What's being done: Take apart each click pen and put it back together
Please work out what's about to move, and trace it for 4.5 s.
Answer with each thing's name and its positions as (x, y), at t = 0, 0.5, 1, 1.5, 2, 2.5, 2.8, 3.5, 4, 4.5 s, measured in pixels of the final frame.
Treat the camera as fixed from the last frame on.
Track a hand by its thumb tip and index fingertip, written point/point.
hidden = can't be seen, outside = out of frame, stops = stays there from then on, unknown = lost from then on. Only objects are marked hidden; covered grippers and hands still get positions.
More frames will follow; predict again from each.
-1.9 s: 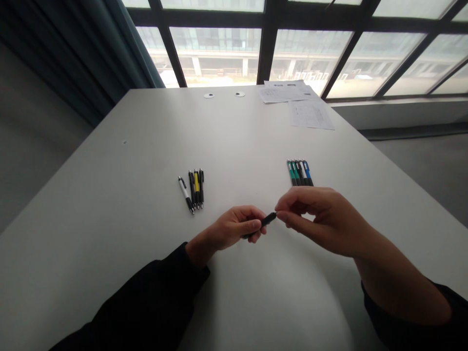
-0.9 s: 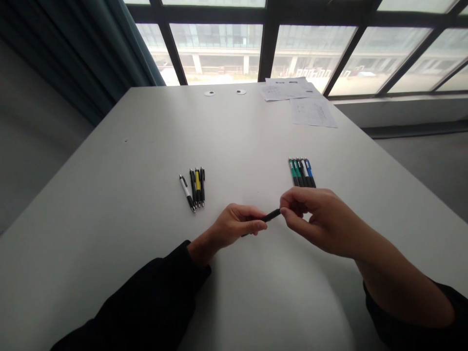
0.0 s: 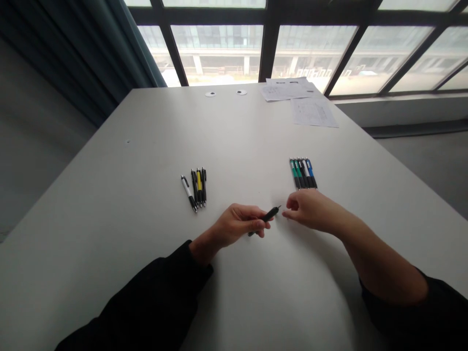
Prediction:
small metal spring: (284, 212) (284, 210) (281, 205) (279, 207) (275, 208) hidden hidden hidden hidden hidden
silver pen tip cone: (276, 212) (276, 212) (276, 212) (276, 212) (276, 212) (276, 212) (275, 211) (287, 204) stops
right hand: (288, 210)/(291, 214) (290, 220)/(294, 223) (282, 211)/(281, 212) (281, 210)/(279, 209) (277, 215)/(277, 216) (276, 222)/(273, 212) (279, 214)/(276, 215) (295, 208)/(289, 199) (288, 210)/(281, 204) (284, 211)/(285, 211)

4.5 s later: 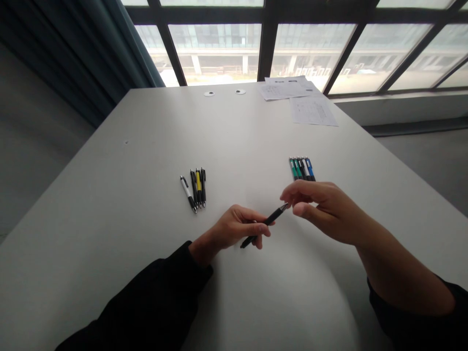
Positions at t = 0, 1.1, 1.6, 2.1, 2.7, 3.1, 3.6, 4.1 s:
black click pen: (263, 225) (263, 230) (263, 229) (242, 198) (247, 207) (247, 208) (242, 199) (250, 196)
left hand: (269, 230)/(272, 231) (273, 243)/(262, 231) (274, 239)/(261, 231) (238, 190)/(233, 159) (253, 200)/(246, 169) (252, 201)/(246, 174) (249, 188)/(237, 166) (261, 196)/(257, 199)
right hand: (284, 211)/(286, 211) (271, 211)/(301, 226) (275, 211)/(302, 224) (253, 238)/(258, 251) (251, 249)/(252, 261) (251, 247)/(253, 257) (249, 237)/(259, 243) (256, 226)/(262, 237)

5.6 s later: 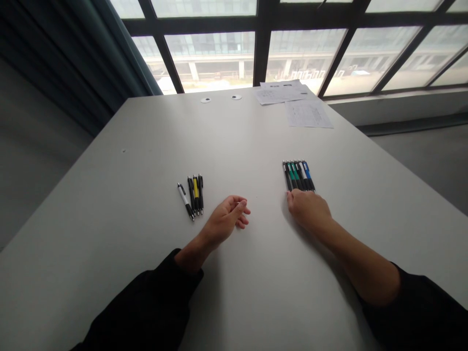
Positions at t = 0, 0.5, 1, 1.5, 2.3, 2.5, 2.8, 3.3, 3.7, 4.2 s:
black click pen: (201, 194) (201, 194) (201, 194) (200, 188) (222, 198) (244, 211) (257, 212) (281, 199) stops
left hand: (250, 200)/(245, 204) (253, 204)/(247, 205) (252, 206)/(247, 207) (209, 193)/(209, 195) (224, 202)/(219, 206) (240, 215)/(234, 216) (243, 218)/(237, 218) (223, 220)/(222, 212) (220, 217)/(220, 211) (220, 212)/(220, 210)
right hand: (290, 193)/(293, 202) (290, 194)/(294, 203) (291, 194)/(293, 203) (289, 197)/(292, 206) (286, 196)/(291, 209) (273, 201)/(277, 200) (291, 207)/(292, 206) (339, 203)/(338, 189) (338, 205)/(345, 192) (334, 202)/(337, 194)

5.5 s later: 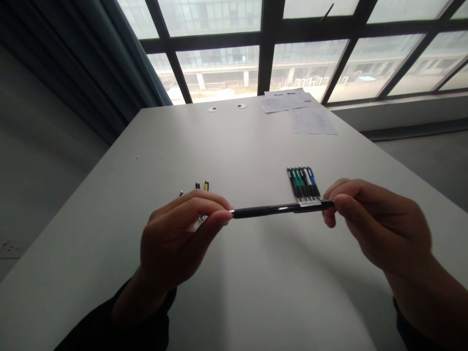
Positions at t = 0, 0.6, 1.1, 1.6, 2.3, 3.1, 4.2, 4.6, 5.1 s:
black click pen: (282, 209) (282, 210) (281, 213) (279, 216) (278, 219) (254, 224) (271, 234) stops
silver pen tip cone: (231, 214) (232, 215) (231, 218) (230, 221) (228, 222) (231, 191) (282, 231) (284, 231) (291, 228)
left hand: (229, 215)/(229, 225) (228, 213)/(228, 231) (225, 212)/(224, 236) (224, 212)/(221, 243) (221, 214)/(213, 247) (242, 212)/(251, 210) (268, 238)/(275, 245) (267, 236)/(277, 241) (274, 242)/(281, 240)
right hand: (335, 202)/(334, 218) (333, 203)/(333, 224) (333, 204)/(339, 233) (331, 204)/(344, 237) (330, 204)/(344, 241) (269, 274)/(291, 276) (287, 238)/(284, 232) (285, 238)/(284, 230) (289, 239)/(281, 242)

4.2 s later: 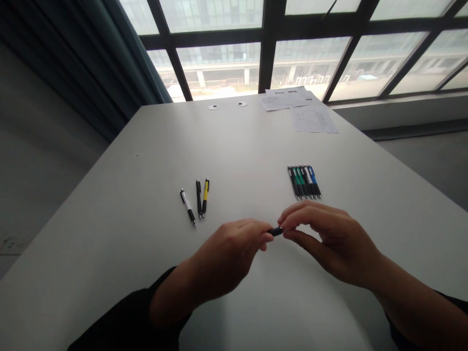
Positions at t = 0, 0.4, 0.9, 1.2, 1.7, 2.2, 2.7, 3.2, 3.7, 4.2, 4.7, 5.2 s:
black click pen: (272, 232) (273, 232) (273, 234) (269, 233) (267, 237) (271, 237) (270, 233) (266, 228) (262, 233) (258, 238) (258, 239) (259, 245)
silver pen tip cone: (283, 229) (285, 229) (292, 226) (296, 224) (298, 224) (290, 228) (293, 223) (286, 221) stops
small metal spring: hidden hidden hidden (284, 228) (287, 230) (282, 233) (278, 231) (277, 225) (279, 230) (289, 226) (295, 224) hidden
left hand: (269, 236)/(276, 243) (268, 233)/(278, 239) (275, 240)/(282, 238) (269, 237)/(275, 237) (274, 240)/(279, 240) (275, 241)/(274, 242) (270, 238)/(267, 249) (267, 233)/(266, 241) (275, 238)/(275, 252) (271, 236)/(268, 248) (273, 235)/(270, 248) (279, 240)/(275, 259)
right hand: (288, 236)/(285, 230) (287, 236)/(285, 228) (290, 237)/(282, 240) (300, 231)/(298, 229) (300, 233)/(297, 227) (295, 236)/(293, 235) (300, 230)/(298, 229) (286, 225)/(284, 224) (284, 241)/(280, 234) (292, 215)/(296, 210) (295, 224)/(301, 224) (288, 244)/(285, 237)

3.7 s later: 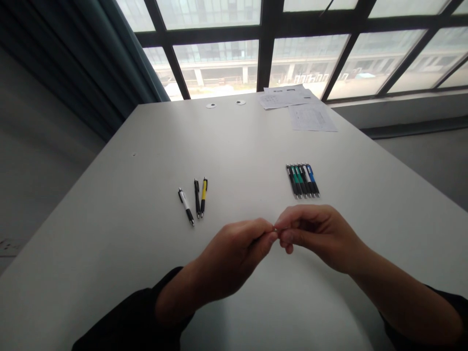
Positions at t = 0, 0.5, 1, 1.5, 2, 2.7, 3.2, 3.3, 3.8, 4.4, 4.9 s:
black click pen: (260, 233) (256, 238) (257, 238) (258, 245) (255, 247) (252, 249) (265, 245) (267, 245) (268, 244) (268, 244) (268, 219)
small metal spring: (278, 230) (288, 225) (293, 223) hidden hidden (296, 224) stops
thin ink refill: (273, 227) (274, 229) (275, 229) (280, 233) (300, 219) (320, 203) (316, 236) (316, 236) (311, 233) (311, 232) (322, 231)
left hand: (274, 238)/(274, 251) (269, 235)/(267, 248) (272, 235)/(269, 248) (277, 240)/(274, 258) (276, 235)/(274, 254) (268, 221)/(271, 228) (271, 224)/(266, 216) (274, 223)/(268, 217) (275, 219)/(269, 213) (274, 221)/(260, 226) (270, 225)/(266, 231)
right hand: (282, 241)/(278, 233) (290, 214)/(295, 209) (294, 223)/(299, 223) (286, 244)/(284, 237) (281, 241)/(278, 233) (320, 190)/(325, 194) (305, 218)/(310, 221) (305, 218)/(309, 222) (311, 216)/(321, 229) (310, 229)/(318, 237) (330, 242)/(336, 249)

